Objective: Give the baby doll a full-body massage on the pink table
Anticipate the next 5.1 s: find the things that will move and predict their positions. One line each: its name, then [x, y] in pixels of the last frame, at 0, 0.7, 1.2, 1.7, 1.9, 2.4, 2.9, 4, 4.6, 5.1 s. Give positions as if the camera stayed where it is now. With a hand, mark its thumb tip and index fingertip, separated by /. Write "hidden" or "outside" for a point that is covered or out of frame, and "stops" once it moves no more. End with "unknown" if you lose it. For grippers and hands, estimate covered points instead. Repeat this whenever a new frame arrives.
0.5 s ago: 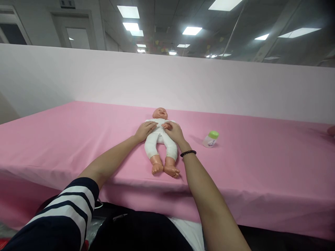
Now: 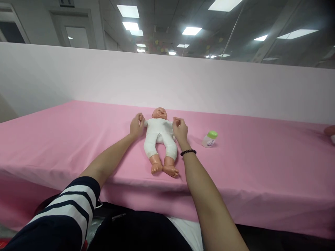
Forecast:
small clear bottle with green cap: [210, 139] [210, 139] [201, 133] hidden hidden hidden [191, 137] stops
left hand: [143, 119]/[142, 115] [132, 123]/[131, 118] [154, 117]/[167, 120] [156, 119]/[170, 124] [157, 119]/[171, 124] [158, 120]/[169, 124] [161, 125]/[161, 129] [159, 130]/[159, 131] [160, 131]/[161, 131] [160, 130]/[157, 129]
right hand: [176, 122]/[175, 120] [192, 127]/[196, 120] [196, 130]/[200, 127] [171, 122]/[172, 129] [170, 126]/[171, 131] [194, 122]/[190, 125] [159, 128]/[155, 126] [165, 128]/[163, 128] stops

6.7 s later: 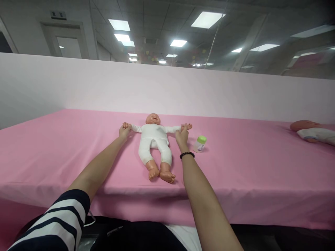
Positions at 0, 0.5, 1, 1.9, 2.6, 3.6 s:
left hand: [131, 125]/[128, 126] [141, 128]/[141, 126] [135, 127]/[132, 124] [131, 126]/[127, 125] stops
right hand: [179, 131]/[181, 125] [167, 128]/[168, 121] [177, 127]/[180, 125] [181, 129]/[184, 124] [180, 130]/[183, 128] [181, 129]/[182, 128]

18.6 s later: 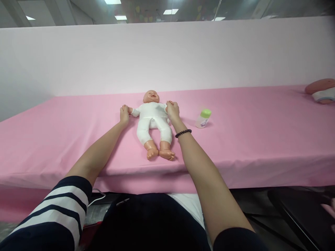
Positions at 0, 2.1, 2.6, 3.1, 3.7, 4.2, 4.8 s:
right hand: [167, 102]/[168, 103] [164, 104]/[164, 105] [163, 104]/[164, 105] [164, 104]/[164, 104] [163, 105]/[164, 105] [160, 107]/[162, 107] [160, 107]/[162, 107]

